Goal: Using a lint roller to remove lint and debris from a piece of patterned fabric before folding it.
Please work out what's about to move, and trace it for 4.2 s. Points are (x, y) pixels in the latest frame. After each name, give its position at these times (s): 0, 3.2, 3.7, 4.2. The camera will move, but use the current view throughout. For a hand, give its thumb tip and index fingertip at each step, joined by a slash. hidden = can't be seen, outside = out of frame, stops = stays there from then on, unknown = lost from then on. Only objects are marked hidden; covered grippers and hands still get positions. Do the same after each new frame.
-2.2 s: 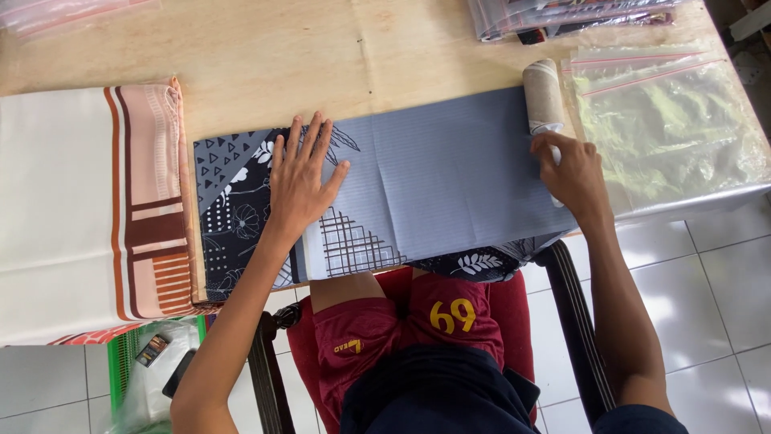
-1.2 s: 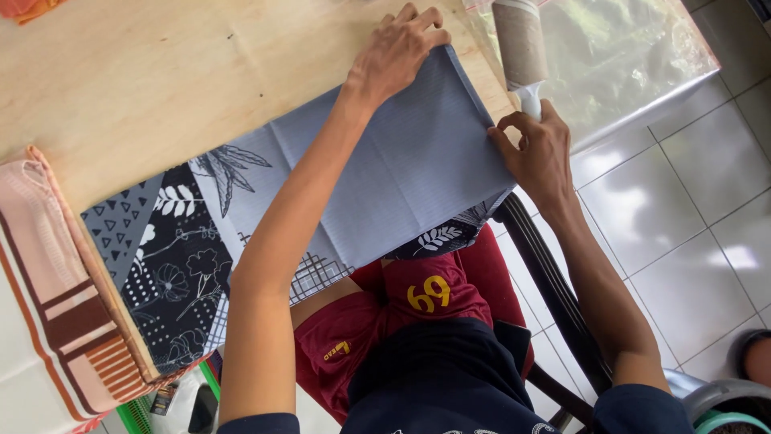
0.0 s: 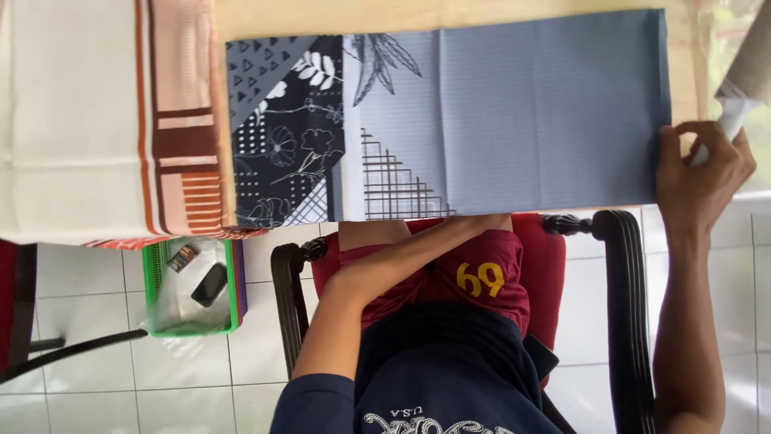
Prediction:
lint roller with white handle: (747, 82) hidden hidden (448, 80)
grey and black patterned fabric: (443, 123) (464, 128) (454, 122) (451, 133)
left hand: (481, 225)/(490, 195) (354, 246)/(351, 231) (340, 234)/(318, 230) (349, 212)/(320, 204)

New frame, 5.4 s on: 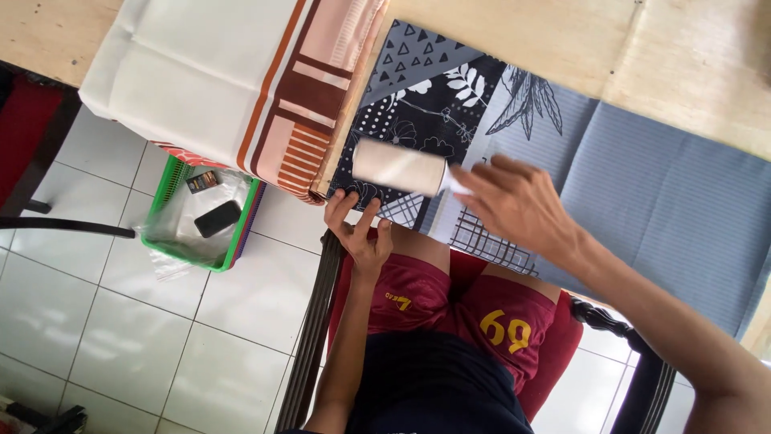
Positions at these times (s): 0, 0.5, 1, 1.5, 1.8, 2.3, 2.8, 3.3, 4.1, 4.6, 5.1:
lint roller with white handle: (416, 171) (488, 50) (523, 232) (599, 257) (661, 285) (722, 307) (649, 286) (558, 262) (578, 273) (598, 278) (746, 333)
left hand: (387, 218)/(378, 200) (380, 219)/(378, 202) (490, 169)/(494, 125) (512, 181)/(507, 137) (518, 188)/(509, 136) (521, 190)/(512, 136) (516, 193)/(505, 138) stops
right hand: (462, 188)/(453, 173) (519, 91)/(532, 77) (494, 295)/(482, 291) (571, 318)/(562, 309) (619, 337)/(596, 328) (679, 352)/(651, 342) (616, 347)/(605, 329) (552, 335)/(541, 326) (561, 339)/(551, 328) (572, 341)/(554, 336) (682, 368)/(661, 363)

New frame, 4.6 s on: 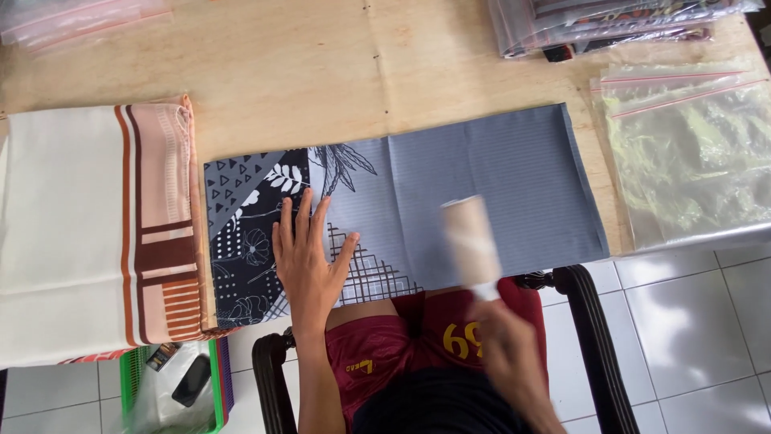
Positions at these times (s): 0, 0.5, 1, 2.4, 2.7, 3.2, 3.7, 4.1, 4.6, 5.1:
lint roller with white handle: (475, 256) (597, 235) (544, 239) (529, 243) (600, 232) (439, 182) (559, 134) (520, 140) (569, 124) (445, 168)
left hand: (356, 234)/(328, 198) (355, 234)/(327, 199) (355, 236)/(326, 200) (417, 240)/(400, 199) (413, 236)/(399, 198) (399, 183)/(400, 142) (400, 184)/(401, 142) (400, 185)/(400, 142) stops
right hand: (486, 320)/(471, 324) (577, 289)/(562, 294) (544, 308)/(526, 296) (537, 309)/(518, 301) (581, 287)/(575, 275) (459, 230)/(458, 215) (553, 187)/(560, 170) (527, 191)/(533, 176) (571, 171)/(582, 154) (463, 213)/(462, 200)

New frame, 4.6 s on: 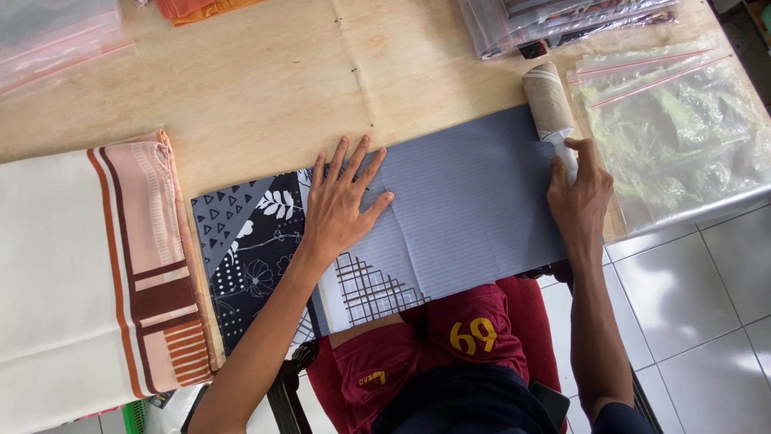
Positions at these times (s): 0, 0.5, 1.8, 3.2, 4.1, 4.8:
lint roller with white handle: (552, 116) (436, 172) (509, 116) (434, 189) (369, 203) (490, 152)
left hand: (394, 195)/(385, 150) (394, 195)/(383, 148) (344, 173)/(351, 167) (343, 173)/(349, 169) (319, 168)/(312, 158) (340, 177)/(325, 165)
right hand: (558, 161)/(567, 143) (460, 214)/(457, 201) (520, 165)/(524, 148) (462, 232)/(457, 216) (404, 239)/(394, 222) (497, 211)/(501, 195)

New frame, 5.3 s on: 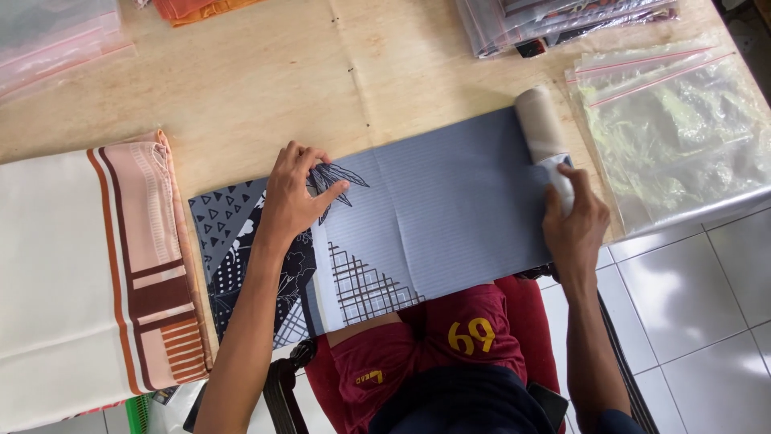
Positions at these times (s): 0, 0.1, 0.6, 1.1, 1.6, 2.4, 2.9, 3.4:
lint roller with white handle: (546, 140) (559, 135) (526, 150) (410, 222) (548, 138) (557, 158) (457, 226) (522, 222)
right hand: (548, 191)/(556, 172) (557, 189)/(566, 169) (534, 200)/(540, 182) (441, 270)/(437, 251) (549, 187)/(557, 169) (561, 209)/(567, 194) (482, 275)/(484, 255) (529, 282)/(530, 270)

